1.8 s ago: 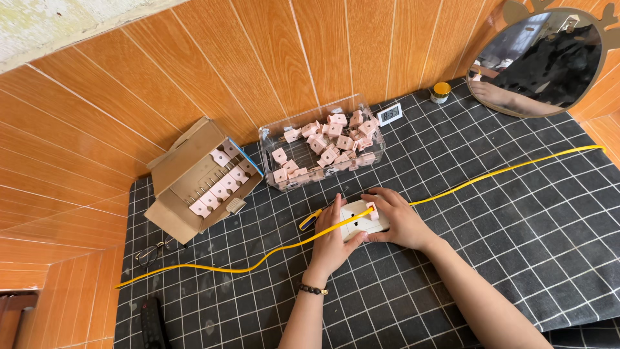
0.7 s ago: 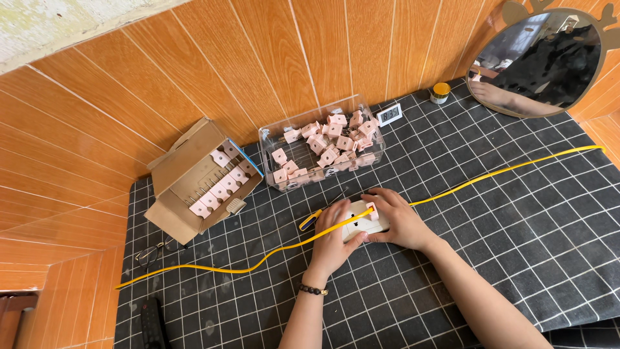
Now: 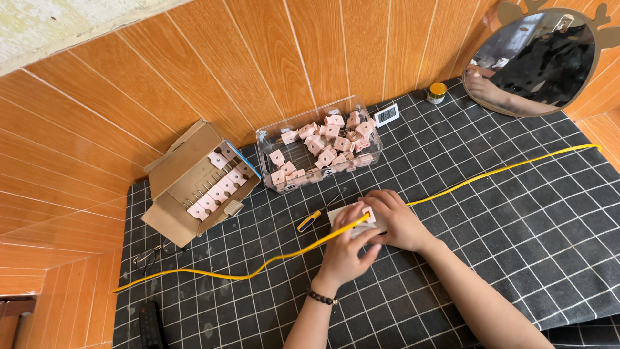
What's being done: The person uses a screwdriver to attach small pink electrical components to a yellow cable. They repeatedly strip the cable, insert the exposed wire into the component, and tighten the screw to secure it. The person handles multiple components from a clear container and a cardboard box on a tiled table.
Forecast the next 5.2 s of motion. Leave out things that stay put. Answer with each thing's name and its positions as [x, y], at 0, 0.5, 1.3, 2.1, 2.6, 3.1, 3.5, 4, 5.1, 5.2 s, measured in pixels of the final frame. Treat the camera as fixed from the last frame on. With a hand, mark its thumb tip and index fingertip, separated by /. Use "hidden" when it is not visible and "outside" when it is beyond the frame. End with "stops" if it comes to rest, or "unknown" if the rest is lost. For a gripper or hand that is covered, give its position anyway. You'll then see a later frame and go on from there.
white power socket box: [358, 219] [391, 182] [443, 166] stops
yellow cable: [244, 277] [246, 302] [235, 285] [247, 244] [247, 248] [246, 247] [246, 247] [245, 249] [241, 253] [242, 254]
yellow-handled screwdriver: [313, 218] [313, 218] [313, 218] [313, 218] [305, 197] [313, 192] [314, 193] [315, 196] [312, 211] [314, 212]
pink plug body: [368, 215] [358, 228] [358, 215] [376, 188] [375, 192] [373, 191] stops
left hand: [381, 244]/[381, 230] [371, 248]/[369, 231] [371, 240]/[361, 212] [319, 214]/[320, 206] [306, 215]/[310, 206] [332, 221]/[333, 212] [334, 221]/[332, 209] [332, 221]/[331, 210] [318, 215]/[328, 215] [321, 215]/[330, 216]
right hand: [362, 242]/[363, 200] [382, 204]/[413, 162] [377, 204]/[382, 201] [385, 183]/[367, 179] [386, 188]/[364, 184] [384, 188]/[363, 183] [381, 188]/[362, 181] [373, 192]/[365, 182] [365, 197]/[365, 186] [365, 197]/[364, 186]

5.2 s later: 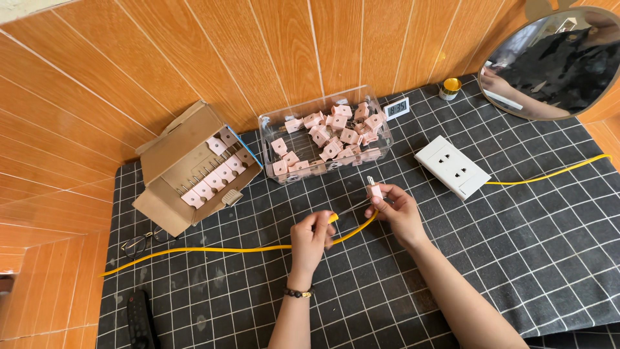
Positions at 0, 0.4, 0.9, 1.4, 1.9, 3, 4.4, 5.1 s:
left hand: [326, 213]/[335, 214] [324, 212]/[332, 214] [332, 220]/[327, 200] [330, 219]/[328, 203] [324, 212]/[327, 210] [337, 219]/[331, 206] [324, 211]/[329, 215] [330, 215]/[328, 209]
right hand: [372, 197]/[371, 184] [370, 198]/[371, 184] [370, 197]/[371, 184] [368, 199]/[370, 186] [367, 201]/[369, 187] [369, 200]/[371, 186] [369, 198]/[369, 188] [385, 189]/[369, 180]

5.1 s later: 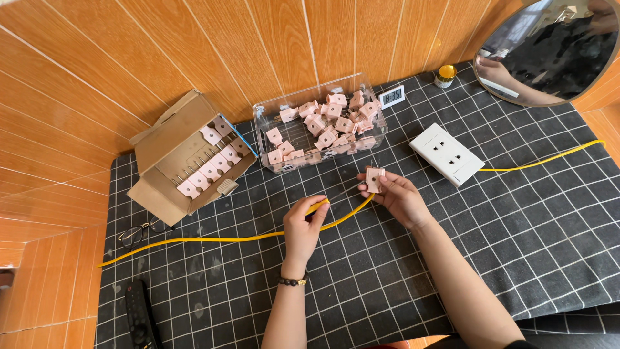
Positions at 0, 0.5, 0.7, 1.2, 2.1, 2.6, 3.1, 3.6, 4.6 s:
yellow-handled screwdriver: [323, 204] [334, 206] [334, 206] [332, 205] [328, 204] [328, 207] [345, 223] [340, 218] [338, 217]
pink plug body: [375, 179] [372, 180] [371, 181] [373, 178] [379, 178] [388, 181] [394, 183] [397, 174] [401, 171]
pink plug cover half: hidden hidden hidden hidden [372, 180] [374, 181] [379, 183] [383, 174] [385, 163]
left hand: [326, 202]/[324, 197] [336, 209]/[334, 201] [335, 209]/[335, 202] [334, 209]/[337, 195] [329, 205]/[331, 197] [325, 201]/[329, 200] [346, 228]/[346, 220] [344, 220]/[342, 214] [342, 217]/[339, 211]
right hand: [381, 176]/[365, 168] [381, 180]/[363, 169] [380, 181]/[363, 169] [375, 182]/[369, 164] [369, 188]/[367, 170] [369, 187]/[371, 169] [368, 184]/[375, 176] [387, 175]/[390, 163] [362, 223]/[356, 227]

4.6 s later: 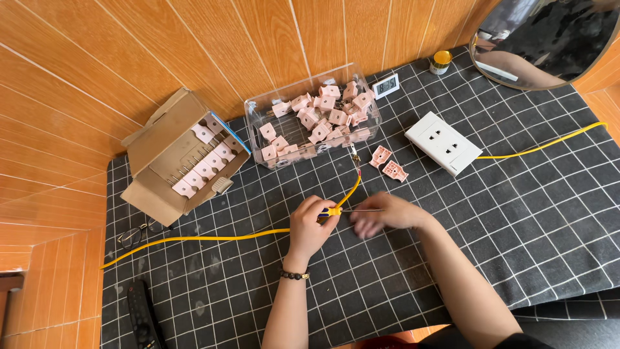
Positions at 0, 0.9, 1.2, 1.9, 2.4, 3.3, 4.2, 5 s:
yellow-handled screwdriver: [333, 211] [339, 213] [332, 206] [328, 203] [328, 205] [318, 210] [334, 217] [336, 223]
metal plug prong: [354, 155] hidden hidden hidden hidden hidden [362, 169] [350, 184]
left hand: [337, 211]/[334, 206] [349, 219]/[342, 204] [338, 210]/[333, 200] [331, 205]/[331, 198] [326, 202]/[328, 198] [338, 210]/[332, 203] [347, 217]/[341, 212] [351, 223]/[346, 216]
right hand: [358, 217]/[353, 221] [374, 171]/[373, 165] [377, 170]/[374, 164] [376, 176]/[372, 169] [372, 180]/[371, 175] [370, 178]/[368, 174] [372, 171]/[368, 170] [375, 168]/[366, 168]

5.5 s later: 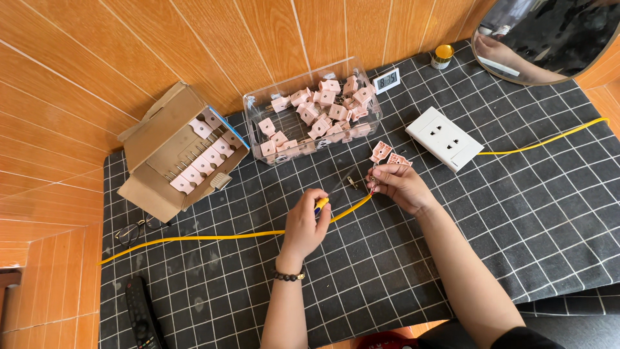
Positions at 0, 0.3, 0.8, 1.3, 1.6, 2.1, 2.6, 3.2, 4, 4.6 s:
yellow cable: [241, 237] [241, 236] [241, 236] [241, 235] [241, 235] [241, 236] [243, 235] [236, 238] [236, 233] [204, 228]
yellow-handled screwdriver: [323, 202] [328, 202] [324, 198] [320, 199] [320, 199] [321, 201] [325, 199] [325, 199] [339, 217] [305, 193]
metal plug prong: [370, 177] [370, 176] [370, 175] [370, 175] [369, 176] [368, 178] [372, 175] [371, 174] [379, 185] [368, 195]
left hand: [329, 206]/[326, 196] [329, 205]/[336, 196] [321, 200]/[331, 195] [319, 199]/[333, 195] [319, 198]/[332, 196] [321, 201]/[335, 198] [326, 201]/[328, 188] [330, 202]/[329, 185] [340, 218]/[342, 209] [313, 193]/[307, 188]
right hand: [374, 171]/[369, 170] [374, 172]/[370, 172] [371, 174]/[368, 173] [371, 175]/[368, 174] [371, 176]/[367, 175] [369, 178]/[366, 176] [371, 176]/[370, 173] [372, 175]/[370, 173] [375, 170]/[372, 175] [362, 186]/[360, 183]

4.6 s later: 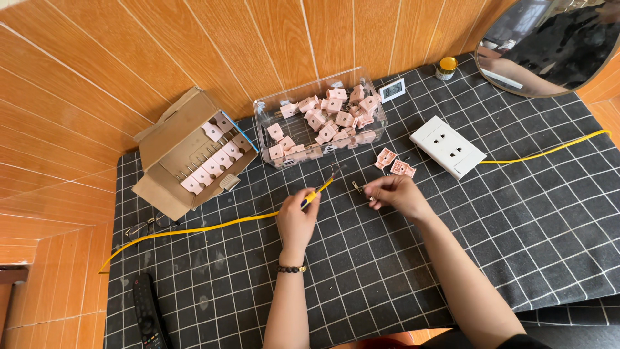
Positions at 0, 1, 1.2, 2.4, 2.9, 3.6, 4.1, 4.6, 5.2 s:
yellow-handled screwdriver: [311, 197] [344, 212] [344, 211] [333, 207] [336, 208] [331, 205] [342, 206] [336, 204] [338, 199]
pink plug body: [403, 170] [403, 171] [401, 168] [361, 201] [359, 204] [365, 192] [380, 173] stops
metal plug prong: [372, 200] [362, 209] [362, 209] hidden hidden [353, 185] [371, 168] stops
left hand: [319, 196]/[313, 191] [347, 210]/[350, 206] [348, 210]/[350, 206] [340, 204]/[340, 201] [340, 206]/[343, 201] [339, 202]/[337, 190] [344, 210]/[341, 204] [332, 205]/[335, 206] [340, 203]/[336, 198]
right hand: [366, 191]/[365, 189] [390, 170]/[393, 160] [394, 174]/[404, 158] [354, 206]/[352, 198] [354, 212]/[350, 200] [359, 195]/[358, 186] [374, 178]/[376, 166] [374, 178]/[378, 165] [377, 176]/[383, 165]

